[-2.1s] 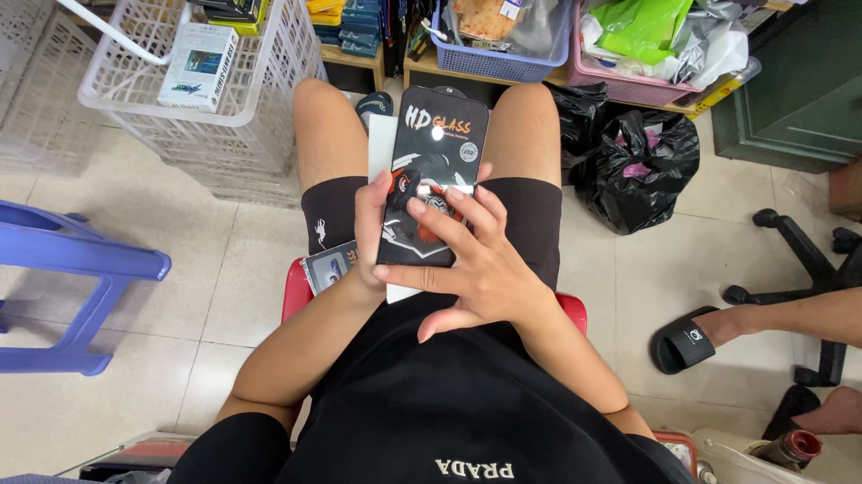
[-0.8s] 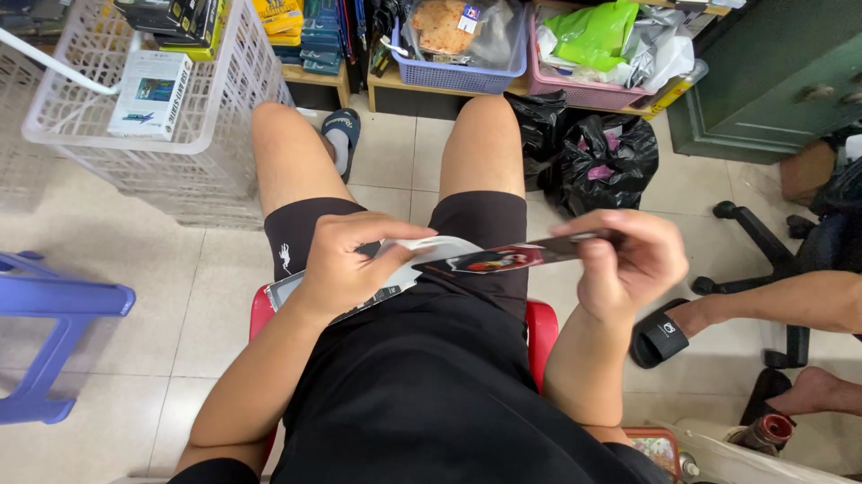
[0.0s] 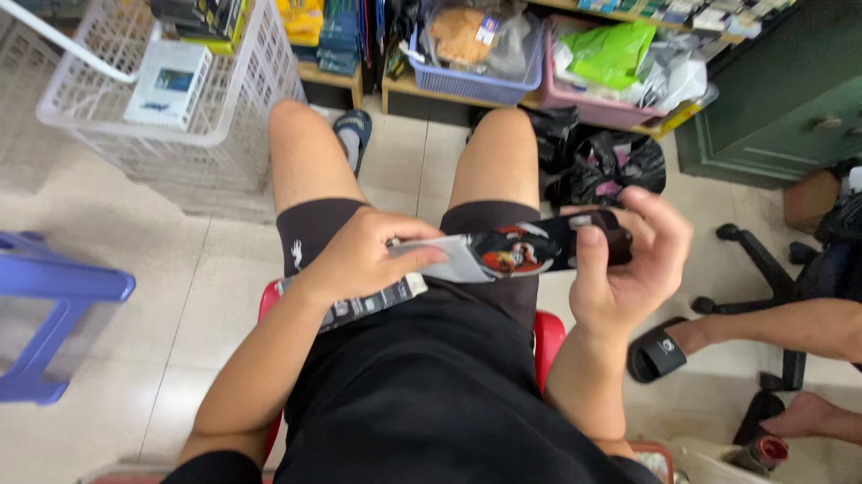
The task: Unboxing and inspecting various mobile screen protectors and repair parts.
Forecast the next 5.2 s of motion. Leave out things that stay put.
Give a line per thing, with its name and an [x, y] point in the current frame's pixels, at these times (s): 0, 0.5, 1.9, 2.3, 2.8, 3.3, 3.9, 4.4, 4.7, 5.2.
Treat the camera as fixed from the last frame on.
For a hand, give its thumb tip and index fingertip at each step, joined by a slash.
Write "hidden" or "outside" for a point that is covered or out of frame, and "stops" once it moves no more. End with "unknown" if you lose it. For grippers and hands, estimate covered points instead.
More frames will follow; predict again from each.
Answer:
white protector sleeve: [444, 259] [428, 234] [500, 285] [492, 277] hidden hidden hidden hidden hidden hidden
black HD Glass box with gorilla print: [357, 301] [357, 301] [392, 255] [372, 274] [340, 301] [357, 275] [381, 264] [377, 265] [376, 267] [367, 228]
left hand: [440, 260]/[443, 246] [427, 220]/[430, 207] [409, 285]/[391, 231] [404, 290]/[385, 233] [383, 321]/[346, 231] [400, 296]/[369, 224] [411, 291]/[397, 240] [415, 292]/[390, 244] [413, 297]/[391, 245] [398, 271]/[378, 205]
right hand: [588, 222]/[617, 201] [440, 260]/[458, 209] [533, 305]/[575, 290] [525, 292]/[564, 278] [407, 328]/[421, 279] [405, 284]/[402, 260] [442, 257]/[428, 248] [418, 273]/[404, 252] [414, 277]/[408, 238] [415, 274]/[409, 221]

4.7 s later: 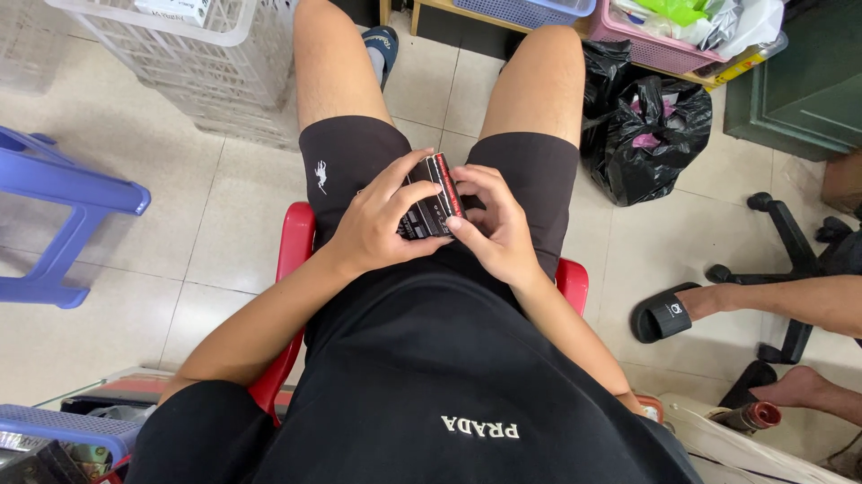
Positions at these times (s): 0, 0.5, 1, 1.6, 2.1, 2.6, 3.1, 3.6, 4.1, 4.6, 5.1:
black HD Glass box with gorilla print: [428, 199] [419, 175] [457, 64] outside outside outside outside hidden hidden hidden hidden
silver and black Anti-Static box: hidden hidden hidden outside outside outside outside outside outside outside [386, 98]
left hand: [450, 238]/[436, 181] [439, 210]/[428, 136] [484, 92]/outside outside outside outside outside outside outside outside [347, 105]/[408, 106]
right hand: [452, 217]/[450, 177] [454, 215]/[451, 159] [453, 108]/[458, 56] outside outside outside outside outside outside outside [475, 69]/[470, 35]

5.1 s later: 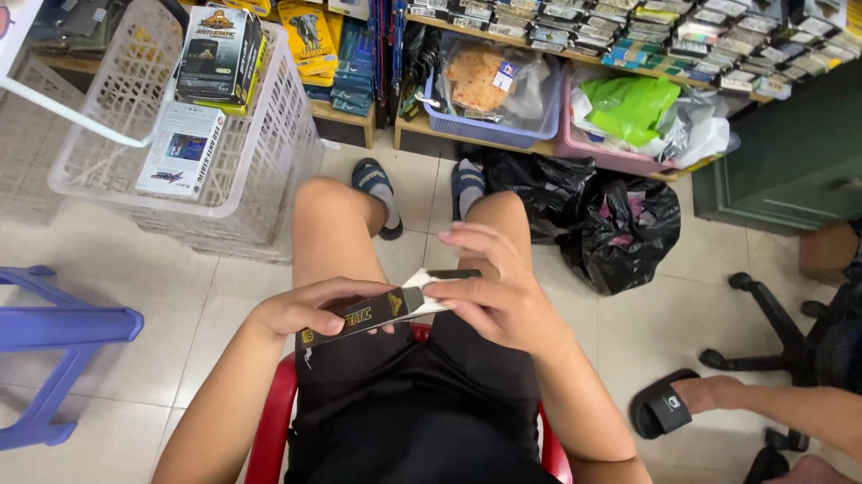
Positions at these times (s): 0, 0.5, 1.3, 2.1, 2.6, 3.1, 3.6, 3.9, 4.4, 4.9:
silver and black Anti-Static box: [370, 312] [473, 377] [332, 382] [352, 376] outside stops
stack of white-sleeved screen protectors: hidden hidden [539, 359] [527, 353] [525, 396] stops
white protector sleeve: hidden hidden hidden [566, 349] [564, 451] [486, 469] [562, 392] [486, 430] [391, 433] [406, 400]
left hand: [336, 327]/[394, 291] [467, 467]/[462, 375] [268, 467]/[248, 334] [293, 363]/[294, 328] outside/[560, 453] outside/[521, 458] [484, 471]/[501, 400] outside outside/[399, 369] outside/[354, 379]
right hand: [446, 301]/[439, 280] [526, 326]/[498, 305] [578, 361]/[574, 346] [623, 339]/[607, 335] [602, 442]/[643, 422] outside/[540, 472] [660, 395]/[670, 388] [558, 347]/[554, 343] [517, 362]/[508, 324] [531, 370]/[513, 359]

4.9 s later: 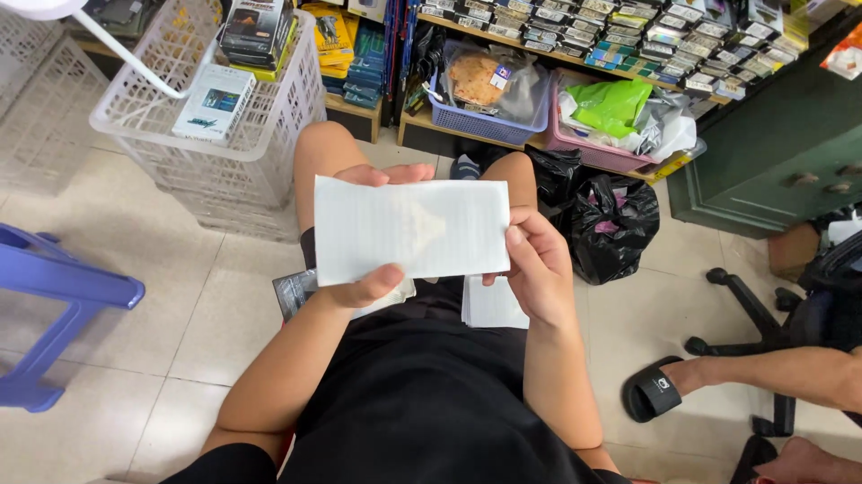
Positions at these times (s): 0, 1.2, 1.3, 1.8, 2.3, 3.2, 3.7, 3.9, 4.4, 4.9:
white protector sleeve: [412, 229] [487, 291] [487, 294] [477, 286] [456, 299] [465, 296] [508, 297] [486, 289] [399, 187] [418, 195]
black Super Glass protector with gold print: hidden hidden hidden hidden hidden hidden [543, 318] [505, 307] [443, 229] [450, 247]
left hand: [390, 265]/[376, 175] [490, 336]/[509, 308] [486, 339]/[508, 306] [462, 330]/[494, 308] [445, 333]/[472, 300] [457, 335]/[483, 315] [494, 313]/[541, 299] [473, 316]/[540, 324] [397, 214]/[477, 231] [406, 221]/[474, 238]
right hand: [517, 228]/[501, 224] [511, 277]/[536, 266] [512, 280]/[541, 265] [518, 281]/[544, 271] [501, 284]/[513, 286] [511, 290]/[530, 281] [601, 291]/[606, 286] [557, 258]/[565, 252] [423, 353]/[413, 306] [445, 353]/[421, 274]

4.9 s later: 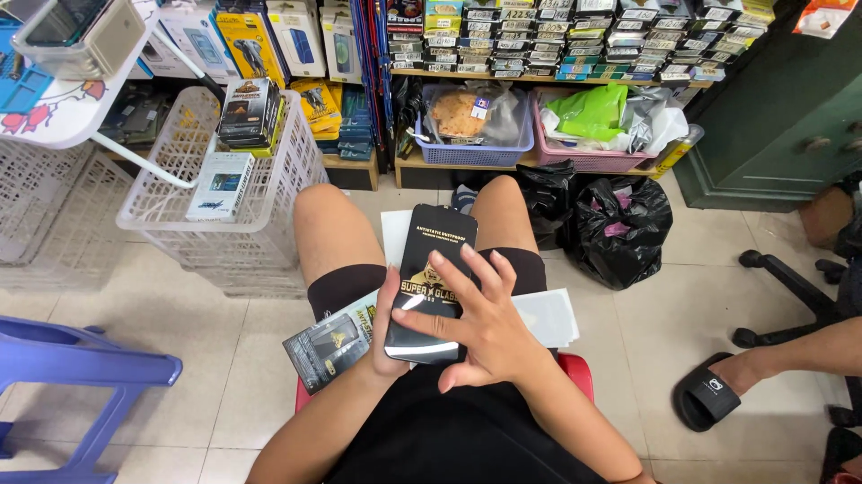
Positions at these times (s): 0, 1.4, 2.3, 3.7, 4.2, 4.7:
silver and black Anti-Static box: [337, 342] [337, 342] [337, 342] [395, 289] [406, 294] [428, 301]
white protector sleeve: [395, 239] [444, 311] [449, 296] [463, 264] [471, 283] hidden
black Super Glass protector with gold print: [431, 284] [603, 306] hidden hidden hidden hidden
left hand: [388, 267]/[457, 269] [450, 310]/[451, 301] [448, 293]/[447, 283] [424, 309]/[403, 239] [436, 318]/[418, 249] [450, 335]/[440, 246]
right hand: [438, 392]/[405, 316] [689, 306]/[711, 282] [483, 283]/[486, 268] [507, 266]/[529, 253] [503, 281]/[526, 267] [533, 263]/[532, 237]

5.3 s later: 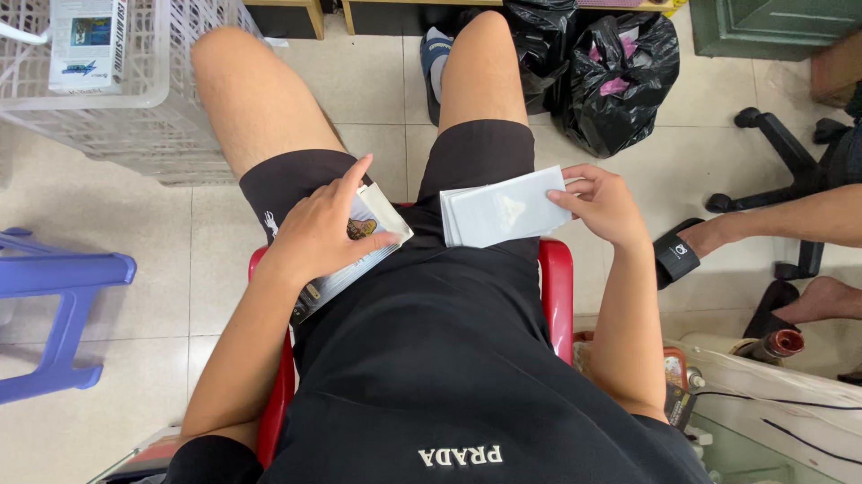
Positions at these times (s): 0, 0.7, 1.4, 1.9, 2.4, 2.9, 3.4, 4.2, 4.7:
silver and black Anti-Static box: [350, 249] [340, 256] [308, 261] stops
white protector sleeve: [509, 207] [522, 205] [424, 270] [413, 257] [419, 248] [414, 262] [425, 254] [451, 196] [389, 168]
black Super Glass protector with gold print: hidden hidden hidden hidden hidden hidden hidden [483, 233] [431, 207]
left hand: [395, 244]/[364, 156] [379, 226]/[366, 174] [416, 341]/[454, 306] [406, 323]/[454, 259] [400, 311]/[450, 258] [403, 323]/[455, 263] [413, 306]/[433, 283] [416, 233]/[480, 211] [363, 218]/[469, 193]
right hand: [551, 197]/[559, 182] [576, 180]/[581, 181] [483, 251]/[495, 234] [466, 228]/[484, 203] [456, 216]/[480, 211] [453, 256]/[500, 223] [478, 253]/[474, 236] [544, 184]/[538, 180] [489, 229]/[526, 108]

